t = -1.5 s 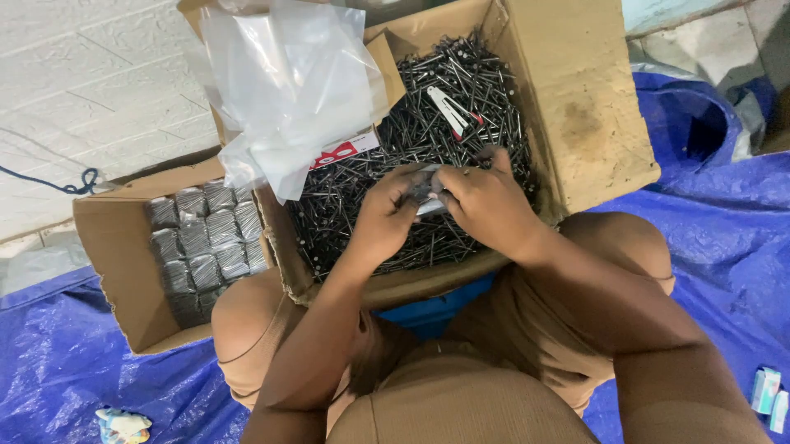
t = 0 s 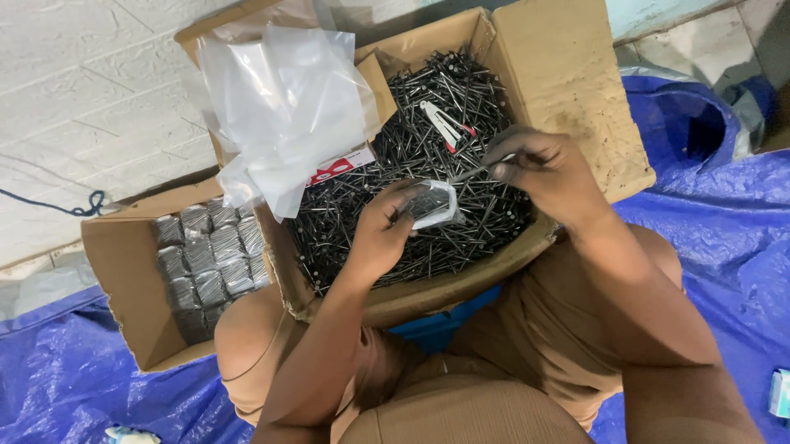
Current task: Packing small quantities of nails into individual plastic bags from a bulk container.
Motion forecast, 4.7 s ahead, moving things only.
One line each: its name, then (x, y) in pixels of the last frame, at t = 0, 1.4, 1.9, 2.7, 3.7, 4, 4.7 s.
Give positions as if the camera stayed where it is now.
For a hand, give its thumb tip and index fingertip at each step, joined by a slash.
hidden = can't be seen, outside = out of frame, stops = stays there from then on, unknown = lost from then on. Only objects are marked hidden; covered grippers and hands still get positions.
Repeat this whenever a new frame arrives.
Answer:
right hand: (486, 173)/(482, 157) (452, 195)/(455, 194) (483, 190)/(467, 180) (505, 157)/(510, 139) (480, 203)/(478, 185) (481, 200)/(479, 191) (435, 214)/(432, 208)

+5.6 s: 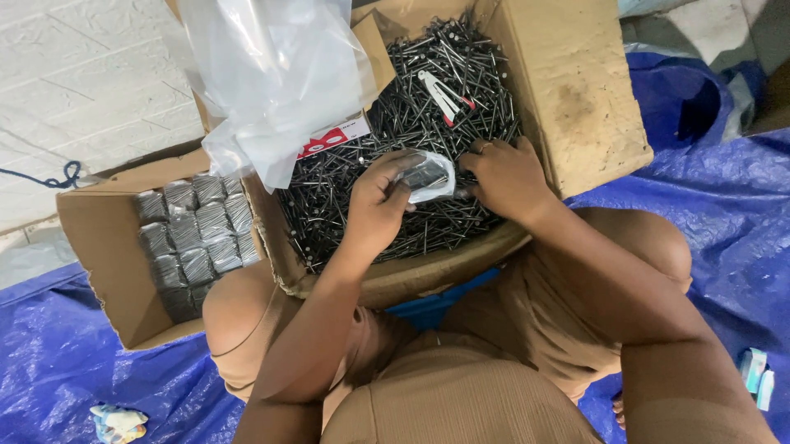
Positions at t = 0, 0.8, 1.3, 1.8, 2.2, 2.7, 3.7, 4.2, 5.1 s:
left hand: (400, 180)/(423, 155) (403, 181)/(419, 158) (407, 183)/(425, 155) (406, 187)/(424, 157) (405, 185)/(423, 156) (412, 191)/(437, 172) (408, 185)/(433, 167) (406, 186)/(430, 163) (405, 181)/(426, 156)
right hand: (467, 191)/(465, 166) (420, 182)/(430, 178) (443, 185)/(443, 173) (447, 171)/(447, 172) (450, 171)/(448, 156) (473, 179)/(469, 167) (475, 175)/(464, 162) (518, 119)/(532, 107) (459, 184)/(438, 189)

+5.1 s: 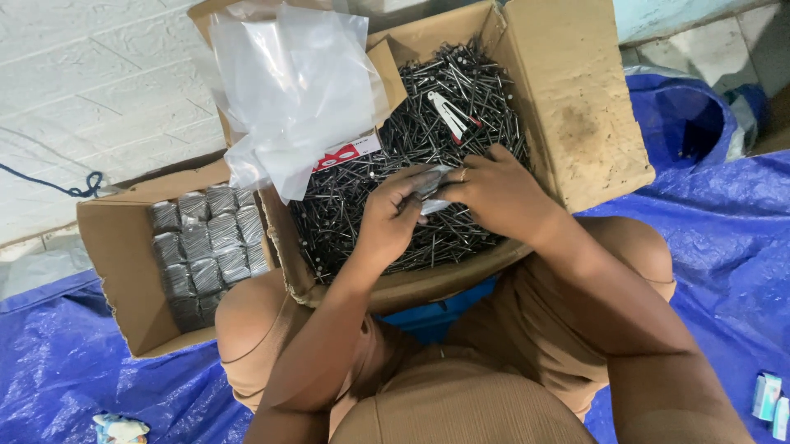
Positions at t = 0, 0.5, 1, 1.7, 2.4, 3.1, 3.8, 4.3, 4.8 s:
right hand: (468, 199)/(448, 203) (483, 215)/(481, 187) (494, 189)/(489, 177) (487, 182)/(474, 180) (438, 194)/(440, 179) (476, 215)/(475, 201) (448, 183)/(436, 185) (451, 186)/(444, 182) (486, 219)/(476, 211)

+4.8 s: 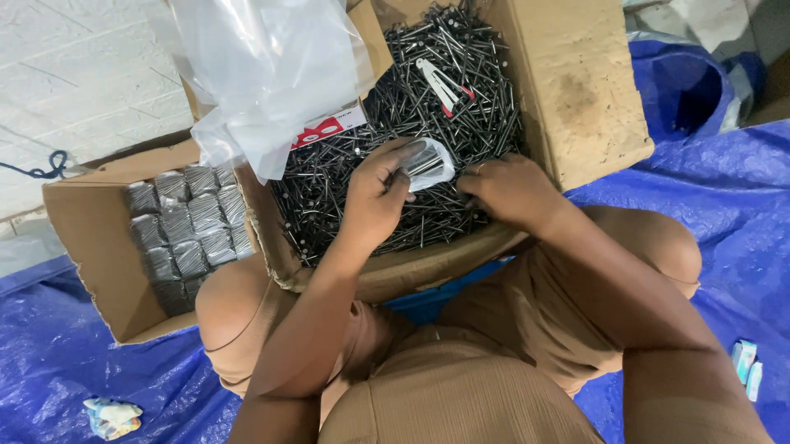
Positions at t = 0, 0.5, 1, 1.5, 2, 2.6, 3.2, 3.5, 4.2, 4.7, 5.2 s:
long steel nail: hidden hidden hidden hidden hidden hidden hidden hidden (470, 169) (432, 165) hidden
left hand: (401, 171)/(422, 143) (402, 171)/(423, 144) (407, 174)/(428, 146) (402, 167)/(428, 141) (410, 171)/(439, 146) (411, 175)/(434, 147) (408, 174)/(427, 142) (398, 169)/(421, 137) (402, 173)/(424, 141) stops
right hand: (478, 197)/(466, 188) (454, 149)/(452, 143) (442, 167)/(435, 156) (473, 209)/(462, 184) (480, 174)/(475, 161) (478, 159)/(481, 145) (441, 160)/(434, 166) (462, 186)/(458, 170) (487, 172)/(484, 163) (452, 157)/(452, 144) (443, 157)/(442, 149)

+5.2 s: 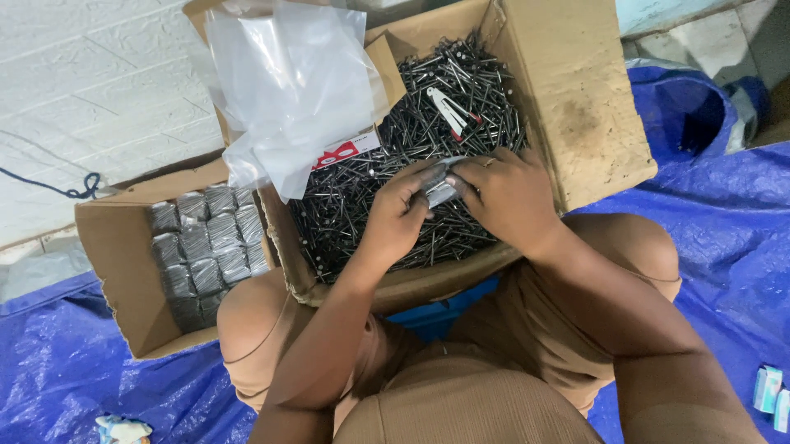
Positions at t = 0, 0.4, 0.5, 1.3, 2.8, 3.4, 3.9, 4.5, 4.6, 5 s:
small clear plastic bag of nails: (439, 181) (446, 181) (446, 181) (444, 185) (443, 183) (437, 183) (449, 183) (457, 187) stops
long steel nail: hidden hidden hidden hidden hidden hidden hidden (494, 191) (509, 166) hidden
left hand: (423, 192)/(442, 163) (420, 192)/(442, 165) (420, 192)/(442, 166) (423, 194)/(446, 167) (420, 191)/(442, 163) (423, 196)/(446, 167) (423, 195)/(443, 166) (435, 195)/(457, 170) (438, 203)/(465, 176) (444, 198)/(466, 171)
right hand: (455, 179)/(455, 171) (488, 224)/(488, 211) (488, 226)/(486, 217) (462, 168)/(465, 166) (499, 194)/(489, 183) (450, 186)/(448, 182) (481, 207)/(482, 200) (517, 190)/(509, 178) (537, 170)/(530, 162) (474, 195)/(464, 191)

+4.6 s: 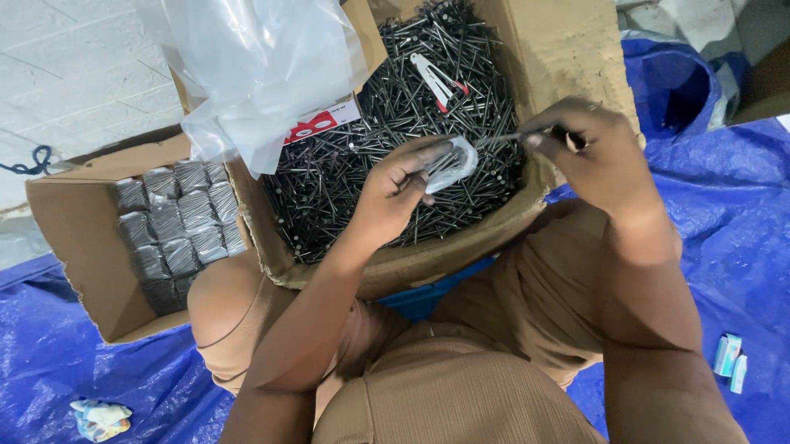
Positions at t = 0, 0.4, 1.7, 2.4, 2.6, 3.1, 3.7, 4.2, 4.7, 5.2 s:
small clear plastic bag of nails: (449, 164) (445, 164) (436, 160) (434, 154) (431, 153) (430, 153) (433, 154) (430, 152) stops
left hand: (422, 178)/(451, 149) (429, 173)/(452, 144) (407, 169)/(437, 142) (405, 161)/(430, 135) stops
right hand: (527, 142)/(520, 134) (460, 169)/(450, 166) (466, 171)/(459, 132) (435, 190)/(435, 187) (435, 185)/(429, 182) (442, 198)/(438, 184) (424, 197)/(420, 185) (472, 167)/(466, 163) (433, 142)/(435, 146) (450, 179)/(437, 180)

